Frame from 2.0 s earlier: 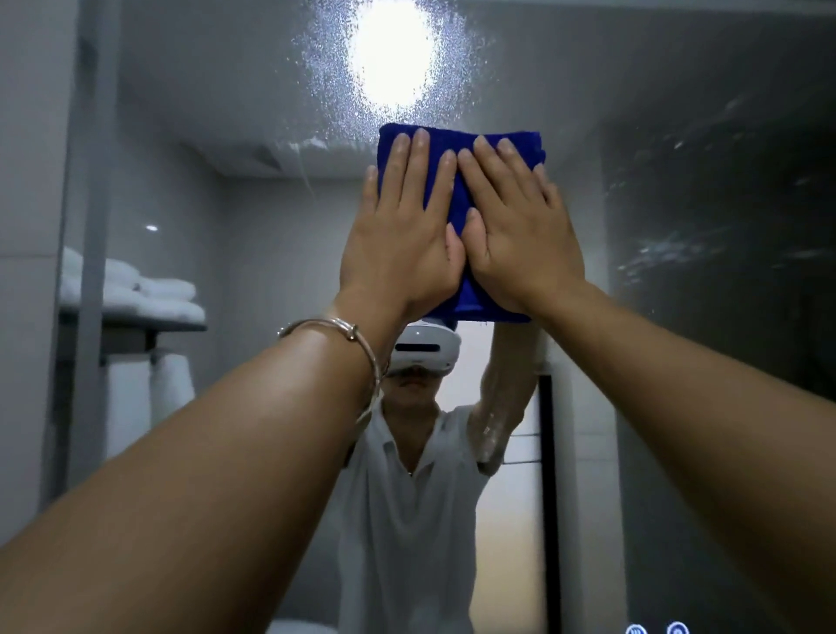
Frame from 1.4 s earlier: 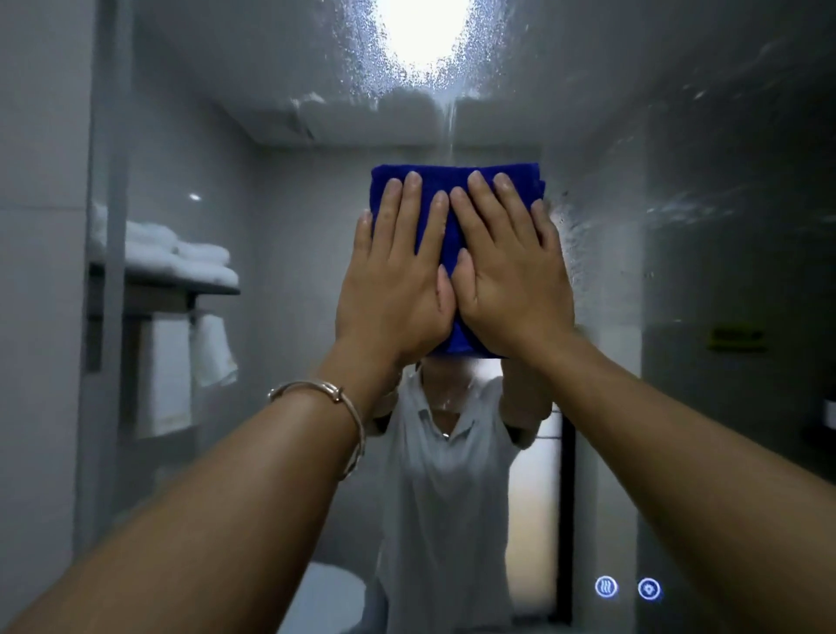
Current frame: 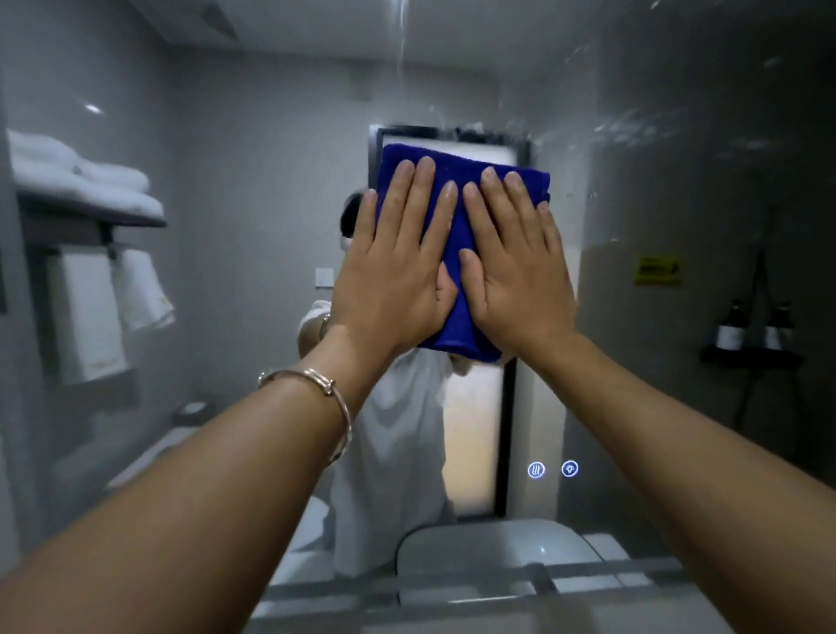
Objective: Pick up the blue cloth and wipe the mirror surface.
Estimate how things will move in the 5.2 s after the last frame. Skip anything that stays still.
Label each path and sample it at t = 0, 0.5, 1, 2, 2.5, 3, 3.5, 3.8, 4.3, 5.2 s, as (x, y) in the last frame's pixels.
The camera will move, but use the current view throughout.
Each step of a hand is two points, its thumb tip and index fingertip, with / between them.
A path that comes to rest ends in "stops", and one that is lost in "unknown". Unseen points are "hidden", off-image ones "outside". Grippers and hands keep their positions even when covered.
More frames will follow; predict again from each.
folded blue cloth: (458, 251) (348, 379) (490, 375) (518, 273) (544, 98) (526, 95) (195, 82) (178, 93) (534, 109) (725, 143)
left hand: (441, 256)/(440, 182) (327, 376)/(345, 307) (478, 376)/(470, 303) (501, 267)/(514, 193) (540, 96)/outside (517, 88)/outside (162, 77)/outside (153, 94)/outside (534, 99)/outside (726, 143)/(723, 59)
right hand: (465, 246)/(474, 183) (333, 386)/(366, 323) (491, 377)/(497, 317) (518, 271)/(536, 203) (558, 86)/(553, 6) (530, 73)/outside (170, 70)/outside (163, 73)/outside (550, 99)/(543, 21) (734, 137)/(738, 61)

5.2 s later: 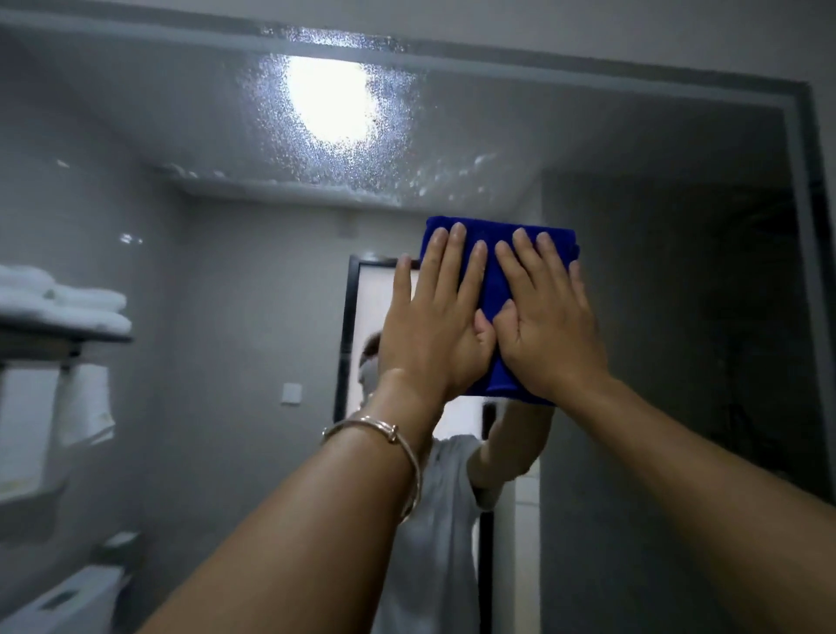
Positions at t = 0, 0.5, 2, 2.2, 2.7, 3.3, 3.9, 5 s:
folded blue cloth: (495, 306) (505, 432) (601, 478) (631, 382) (678, 320) (769, 473) (800, 320) (519, 378)
left hand: (481, 308)/(475, 237) (491, 437)/(481, 365) (586, 485)/(578, 405) (628, 384)/(606, 311) (685, 324)/(661, 255) (763, 479)/(745, 401) (817, 325)/(791, 257) (492, 380)/(491, 307)
right hand: (497, 301)/(502, 237) (511, 431)/(517, 364) (605, 482)/(605, 407) (638, 383)/(629, 318) (695, 317)/(680, 261) (772, 474)/(771, 404) (826, 318)/(802, 262) (533, 375)/(523, 302)

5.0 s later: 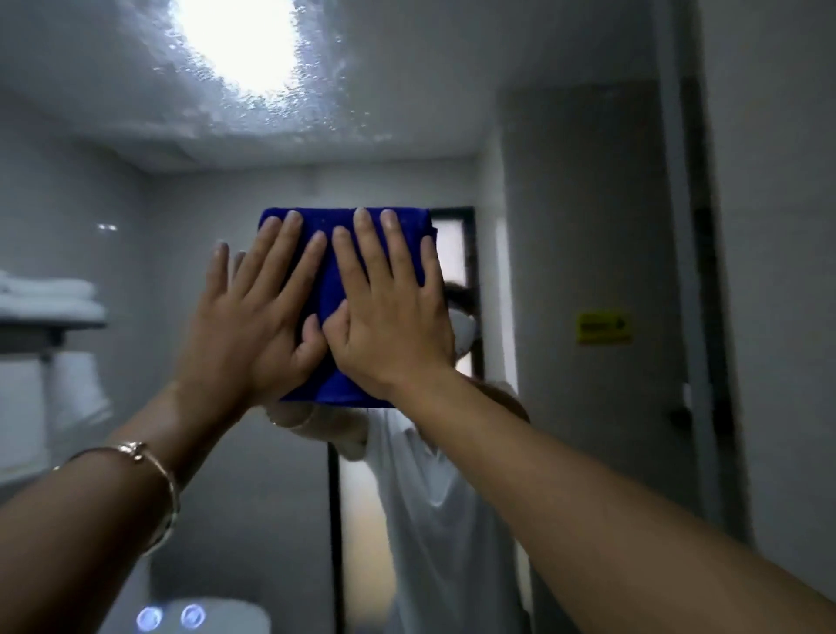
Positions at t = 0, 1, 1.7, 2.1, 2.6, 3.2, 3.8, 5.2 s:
folded blue cloth: (342, 306) (188, 352) (175, 365) (42, 429) outside outside outside outside
left hand: (313, 311)/(310, 234) (152, 363)/(161, 289) (142, 380)/(146, 306) outside/(24, 360) outside outside outside outside
right hand: (335, 299)/(343, 224) (181, 350)/(201, 279) (168, 369)/(188, 297) (43, 425)/(67, 349) outside outside outside outside

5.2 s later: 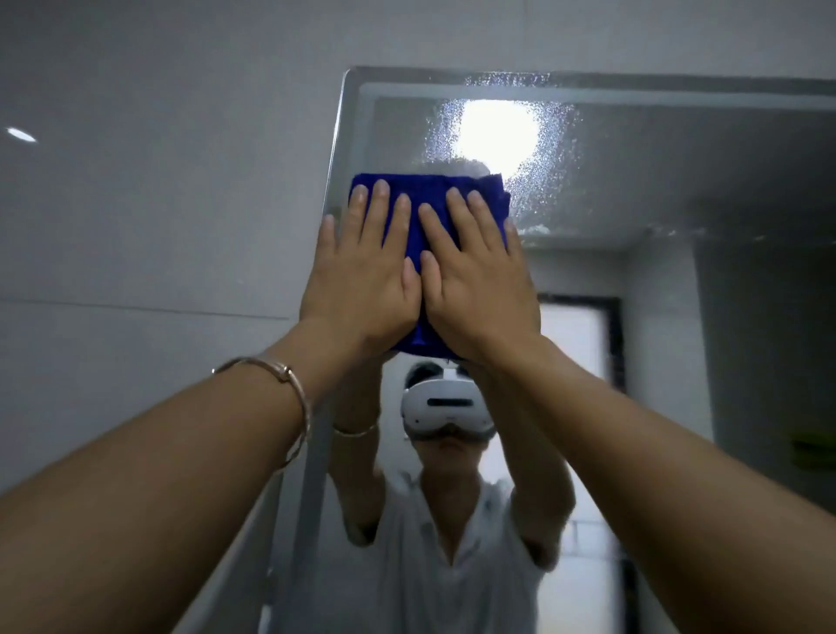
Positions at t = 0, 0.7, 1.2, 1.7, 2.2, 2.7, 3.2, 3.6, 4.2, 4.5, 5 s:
folded blue cloth: (426, 261) (534, 229) (593, 401) (640, 235) (684, 300) (721, 340) (793, 249) (832, 354) outside outside outside
left hand: (409, 257)/(395, 196) (524, 219)/(512, 157) (578, 401)/(553, 325) (639, 223)/(627, 156) (694, 292)/(671, 219) (724, 337)/(685, 267) (823, 240)/(773, 174) (828, 348)/(782, 278) outside outside outside
right hand: (427, 253)/(429, 203) (542, 209)/(537, 163) (599, 394)/(602, 325) (659, 214)/(652, 165) (704, 288)/(692, 231) (754, 329)/(725, 269) (818, 229)/(810, 175) outside/(825, 280) outside outside outside

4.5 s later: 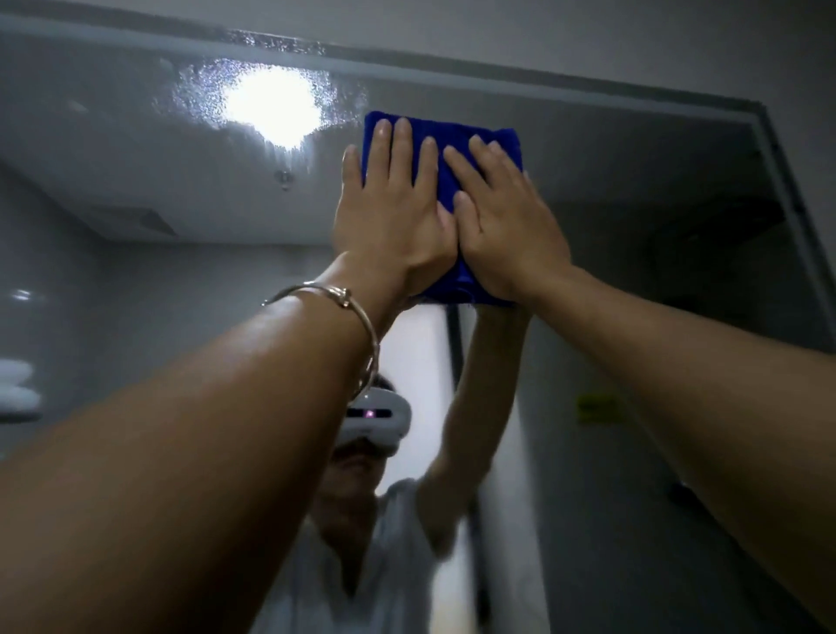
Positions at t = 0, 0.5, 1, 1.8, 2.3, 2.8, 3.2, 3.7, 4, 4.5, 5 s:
folded blue cloth: (444, 209) (564, 357) (568, 204) (682, 398) (709, 237) (815, 335) (784, 240) (808, 285) (815, 282) (789, 251) (697, 145)
left hand: (444, 194)/(425, 130) (567, 356)/(533, 292) (573, 188)/(553, 128) (685, 399)/(649, 333) (732, 229)/(701, 168) outside/(811, 262) (799, 232)/(781, 178) outside/(808, 220) (760, 269)/(741, 204) (780, 221)/(746, 166) (734, 171)/(682, 118)
right hand: (458, 192)/(454, 143) (582, 352)/(572, 296) (586, 184)/(578, 136) (688, 400)/(681, 337) (731, 225)/(715, 181) (822, 326)/(797, 281) (803, 229)/(795, 185) (785, 265)/(787, 213) (761, 262)/(773, 207) (748, 224)/(749, 182) (660, 110)/(661, 73)

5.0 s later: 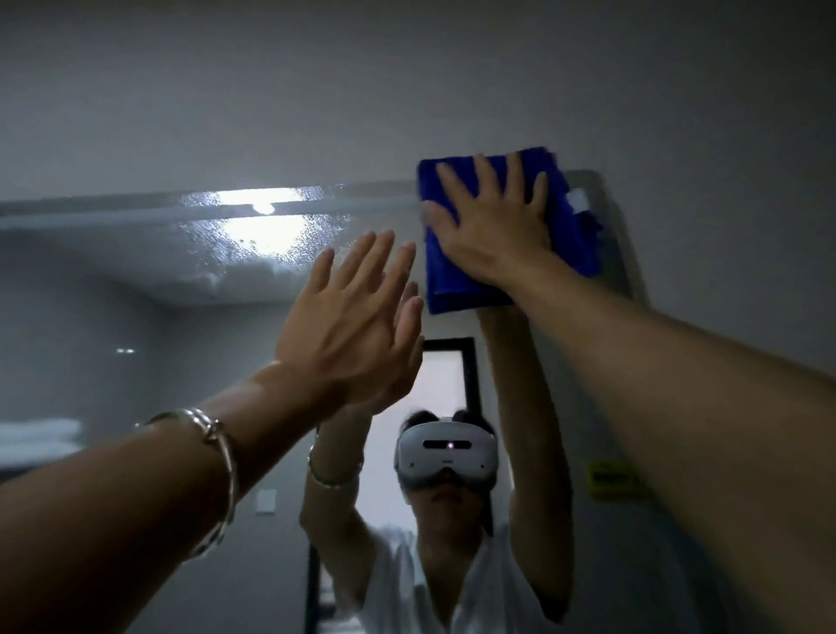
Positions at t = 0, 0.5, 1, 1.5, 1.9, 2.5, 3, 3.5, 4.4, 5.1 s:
folded blue cloth: (502, 231) (503, 234) (371, 234) (102, 356) (161, 353) outside outside outside outside outside
left hand: (420, 297)/(405, 227) (206, 280)/(204, 215) (6, 270)/(27, 211) outside/(16, 251) outside outside outside outside outside outside
right hand: (430, 206)/(444, 161) (441, 195)/(481, 160) (308, 200)/(351, 165) (23, 367)/(28, 282) (84, 350)/(126, 277) outside outside outside outside outside

